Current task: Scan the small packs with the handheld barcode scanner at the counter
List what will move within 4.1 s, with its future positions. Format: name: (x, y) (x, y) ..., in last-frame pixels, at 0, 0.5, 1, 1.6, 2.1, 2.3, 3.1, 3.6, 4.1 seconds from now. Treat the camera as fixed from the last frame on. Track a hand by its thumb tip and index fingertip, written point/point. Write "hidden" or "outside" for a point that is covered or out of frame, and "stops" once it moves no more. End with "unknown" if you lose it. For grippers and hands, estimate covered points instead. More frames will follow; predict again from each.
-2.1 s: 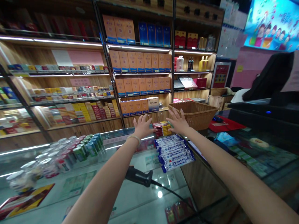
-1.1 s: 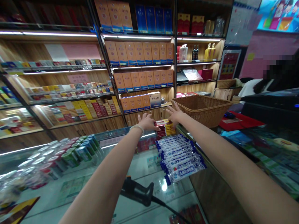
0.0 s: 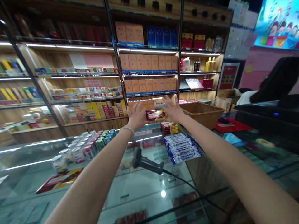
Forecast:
red and yellow small pack: (156, 115) (140, 119) (129, 131) (128, 145) (128, 148) (126, 151) (129, 156) (131, 158) (124, 153)
left hand: (149, 123)/(147, 112) (132, 128)/(130, 115) (121, 140)/(117, 126) (120, 154)/(118, 139) (119, 157)/(120, 142) (123, 159)/(124, 142) (129, 161)/(127, 145) (133, 164)/(130, 145) (130, 165)/(125, 142)
right hand: (164, 120)/(163, 109) (151, 126)/(152, 112) (140, 135)/(142, 121) (140, 150)/(141, 135) (138, 155)/(139, 140) (136, 157)/(135, 143) (134, 161)/(133, 141) (131, 163)/(130, 145) (133, 160)/(133, 143)

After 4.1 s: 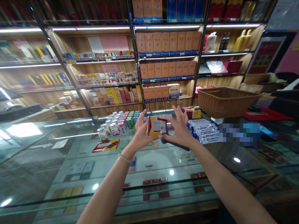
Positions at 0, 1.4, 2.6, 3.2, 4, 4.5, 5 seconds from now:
red and yellow small pack: (157, 126) (148, 123) (147, 128) stops
dark gray handheld barcode scanner: (175, 142) (175, 142) (165, 136) (162, 139) (164, 136) (169, 133) (168, 136)
left hand: (162, 136)/(156, 118) (144, 130)/(141, 119) (143, 135)/(141, 123) stops
right hand: (163, 134)/(163, 120) (161, 137)/(169, 118) (160, 142)/(160, 134) (158, 146)/(161, 136) (161, 141)/(163, 133) (167, 137)/(169, 130) (166, 140)/(169, 133)

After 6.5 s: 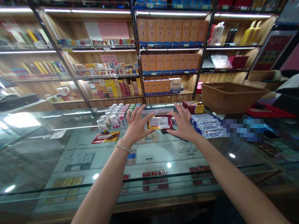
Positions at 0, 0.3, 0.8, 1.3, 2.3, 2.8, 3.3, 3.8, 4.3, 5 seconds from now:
red and yellow small pack: (160, 123) (160, 123) (161, 125) (167, 128) (163, 120) (161, 119) (155, 122) (123, 130) (107, 138) (105, 139)
left hand: (155, 130)/(153, 115) (156, 132)/(156, 114) (158, 131)/(159, 117) (166, 133)/(164, 118) (156, 130)/(152, 110) (151, 126)/(150, 111) (145, 129)/(144, 113) (114, 138)/(112, 122) (100, 146)/(99, 131) (99, 148)/(99, 134)
right hand: (167, 129)/(167, 116) (167, 129)/(167, 117) (166, 131)/(165, 117) (164, 131)/(163, 114) (168, 127)/(169, 114) (165, 127)/(169, 113) (159, 129)/(163, 115) (129, 137)/(133, 122) (113, 143)/(118, 130) (109, 143)/(115, 132)

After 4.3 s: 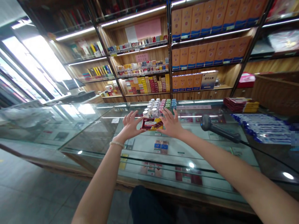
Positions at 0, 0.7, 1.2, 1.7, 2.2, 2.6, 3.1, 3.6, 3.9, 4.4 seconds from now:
left hand: (146, 130)/(144, 118) (143, 131)/(142, 121) (145, 131)/(142, 119) (144, 129)/(144, 127) (144, 129)/(144, 126) (145, 125)/(146, 115) (150, 115)/(151, 105) (182, 107)/(181, 99) (198, 105)/(197, 97) (226, 101)/(225, 94)
right hand: (156, 129)/(159, 119) (152, 129)/(156, 121) (152, 130)/(155, 119) (156, 130)/(156, 126) (155, 130)/(155, 124) (153, 127)/(153, 115) (163, 118)/(162, 109) (191, 109)/(190, 101) (210, 106)/(209, 98) (247, 100)/(246, 92)

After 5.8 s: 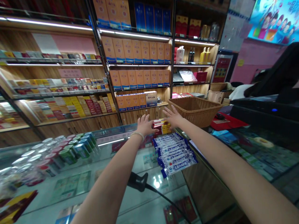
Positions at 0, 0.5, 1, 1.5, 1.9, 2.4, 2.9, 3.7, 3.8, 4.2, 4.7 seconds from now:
red and yellow small pack: (161, 123) (160, 123) (159, 124) (144, 129) (126, 138) (106, 150) (103, 161) (95, 168) (93, 169) (91, 173) (103, 174)
left hand: (158, 130)/(154, 122) (157, 131)/(154, 124) (154, 133)/(152, 122) (136, 138)/(134, 124) (116, 148)/(114, 132) (95, 161)/(93, 143) (93, 172)/(90, 153) (97, 176)/(96, 153) (98, 175)/(97, 155) (96, 173)/(95, 157) (107, 180)/(102, 158)
right hand: (170, 129)/(164, 120) (169, 128)/(164, 123) (168, 128)/(163, 118) (154, 133)/(152, 120) (138, 141)/(138, 127) (124, 149)/(124, 135) (123, 158)/(122, 144) (114, 167)/(113, 152) (112, 170)/(111, 153) (108, 174)/(106, 154) (108, 178)/(108, 154)

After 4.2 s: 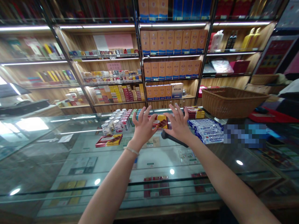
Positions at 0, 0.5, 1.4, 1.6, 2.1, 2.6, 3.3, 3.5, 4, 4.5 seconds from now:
red and yellow small pack: (159, 122) (164, 125) (160, 121) (161, 120) (160, 120) (156, 119) (153, 120) (151, 119) stops
dark gray handheld barcode scanner: (174, 138) (174, 138) (174, 138) (174, 138) (174, 138) (174, 138) (172, 131) (175, 125) (170, 131) (170, 131)
left hand: (157, 126)/(157, 116) (163, 131)/(160, 117) (162, 133)/(153, 111) (160, 131)/(151, 108) (157, 128)/(153, 115) (154, 126)/(149, 115) (151, 127)/(146, 116) (149, 127)/(144, 115) stops
right hand: (164, 128)/(164, 114) (163, 131)/(162, 117) (166, 127)/(169, 116) (167, 125)/(170, 114) (167, 125)/(168, 113) (163, 141)/(171, 123) (170, 136)/(171, 129) (173, 130)/(172, 122) (167, 137)/(165, 130) (167, 139)/(165, 128)

